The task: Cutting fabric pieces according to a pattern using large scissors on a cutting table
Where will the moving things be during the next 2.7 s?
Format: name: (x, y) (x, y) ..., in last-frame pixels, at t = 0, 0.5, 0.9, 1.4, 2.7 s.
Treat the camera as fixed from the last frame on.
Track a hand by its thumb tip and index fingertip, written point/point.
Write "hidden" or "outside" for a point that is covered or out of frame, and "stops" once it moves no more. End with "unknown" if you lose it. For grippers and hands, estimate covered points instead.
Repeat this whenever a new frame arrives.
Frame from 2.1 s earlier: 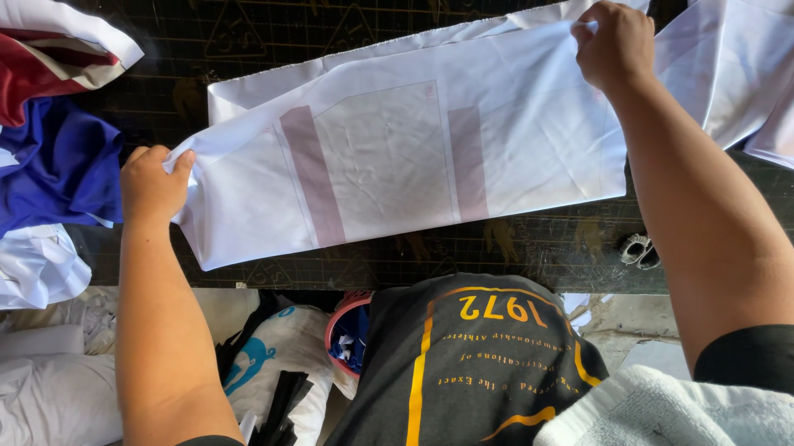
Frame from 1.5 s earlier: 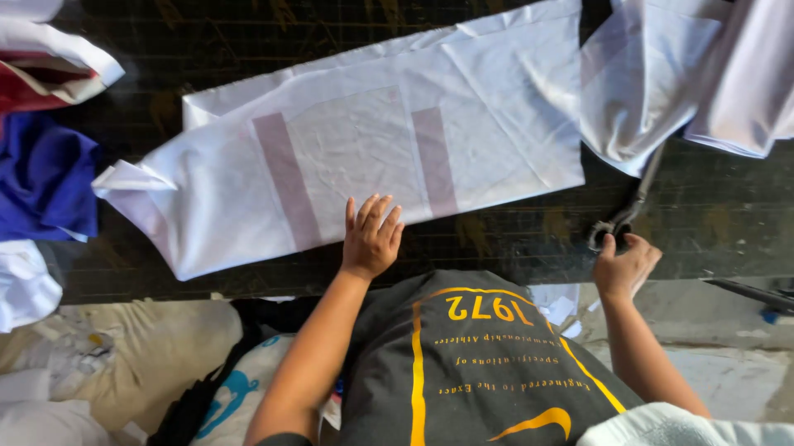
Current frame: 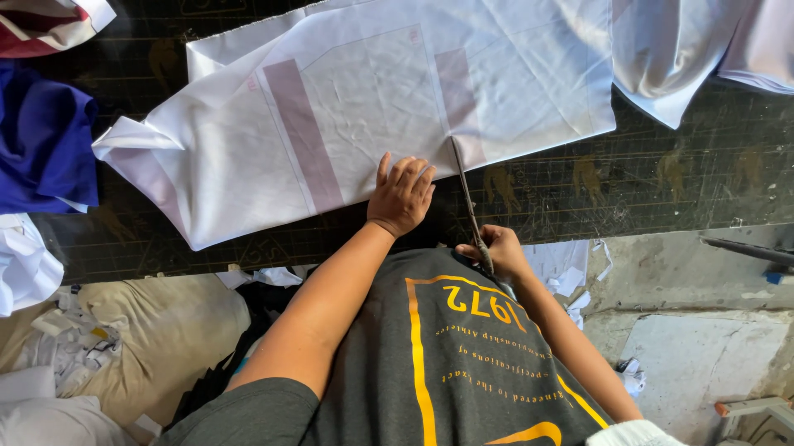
long white fabric with maroon stripes: (362, 124) (358, 114) (350, 95) (349, 79) (446, 206)
large metal scissors: (474, 223) (458, 185) (444, 133) (439, 86) (791, 179)
left hand: (434, 185)/(432, 170) (432, 186)/(431, 170) (433, 183)/(429, 171) (433, 180)/(430, 168) (486, 188)/(478, 186)
right hand: (456, 252)/(472, 251) (447, 221)/(464, 221) (438, 180)/(456, 181) (432, 138)/(450, 143) (707, 189)/(727, 187)

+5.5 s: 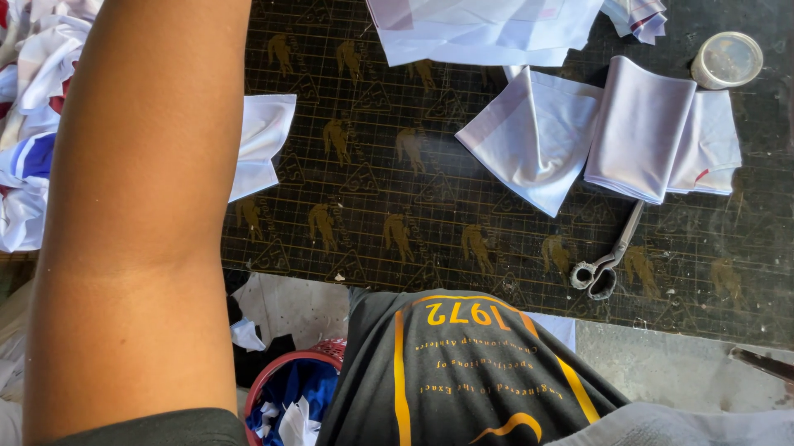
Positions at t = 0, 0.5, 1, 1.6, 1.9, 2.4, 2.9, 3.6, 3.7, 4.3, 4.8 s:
square white fabric piece with stripe: hidden hidden (412, 12) (410, 62) (410, 126) (409, 183) (404, 178) stops

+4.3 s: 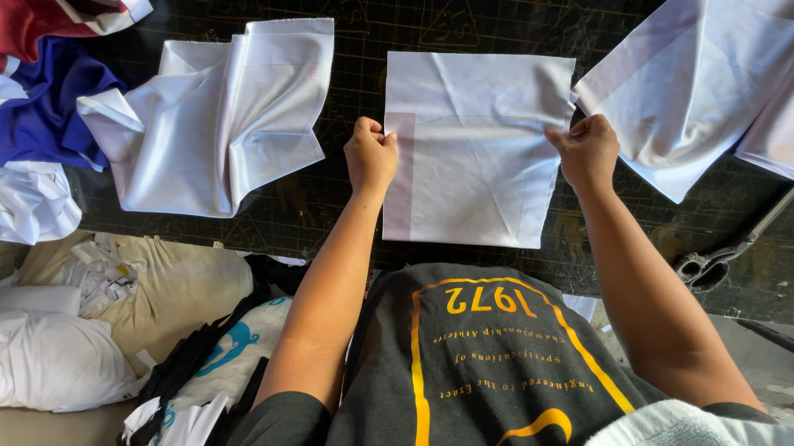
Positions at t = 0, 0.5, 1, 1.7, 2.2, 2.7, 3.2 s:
square white fabric piece with stripe: (473, 149) (469, 149) (470, 165) (468, 159) (466, 158) (468, 151) (460, 153)
left hand: (392, 137)/(379, 131) (466, 225)/(463, 186) (463, 231)/(456, 203) (463, 231)/(461, 190) (462, 230)/(459, 191) (463, 231)/(460, 193) (463, 237)/(459, 194)
right hand: (549, 133)/(573, 134) (551, 66)/(559, 51) (501, 208)/(505, 206) (540, 71)/(539, 71) (481, 86)/(473, 76) (449, 147)/(444, 132) (611, 183)/(627, 176)

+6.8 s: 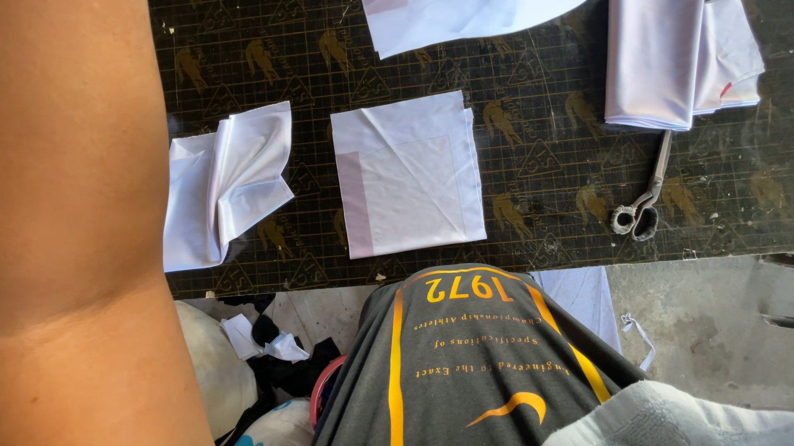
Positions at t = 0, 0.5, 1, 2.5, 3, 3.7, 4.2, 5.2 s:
folded white fabric piece with stripe: (465, 20) (430, 45) (390, 74) (411, 174) (408, 176) (413, 182) (414, 183) (418, 152)

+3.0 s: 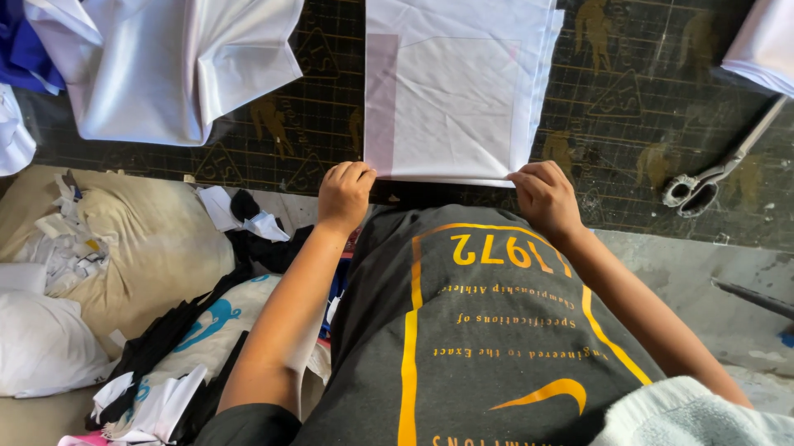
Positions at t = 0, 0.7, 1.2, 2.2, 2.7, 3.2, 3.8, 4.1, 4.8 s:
folded white fabric piece with stripe: (453, 87) (454, 94) (456, 96) (496, 69) outside (502, 64) (495, 87) stops
left hand: (369, 173)/(372, 176) (367, 173)/(372, 174) (371, 176)/(372, 177) outside (409, 28)/(406, 41) (424, 154)/(416, 145) (450, 70)/(437, 18) stops
right hand: (514, 177)/(510, 180) (509, 185)/(506, 184) (504, 190)/(506, 184) unknown

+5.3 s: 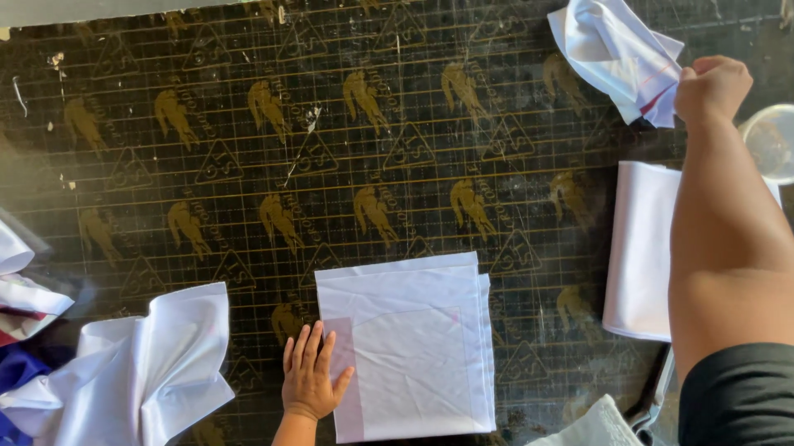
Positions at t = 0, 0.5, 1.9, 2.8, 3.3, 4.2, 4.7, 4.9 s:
small curved white fabric pattern piece: (617, 56) (622, 49) outside outside outside (365, 393) (374, 373) (380, 369)
left hand: (350, 368)/(331, 333) (350, 375)/(331, 339) outside outside outside unknown
right hand: (686, 68)/(690, 66) (686, 81)/(679, 86) outside outside (505, 431)/(496, 419) unknown

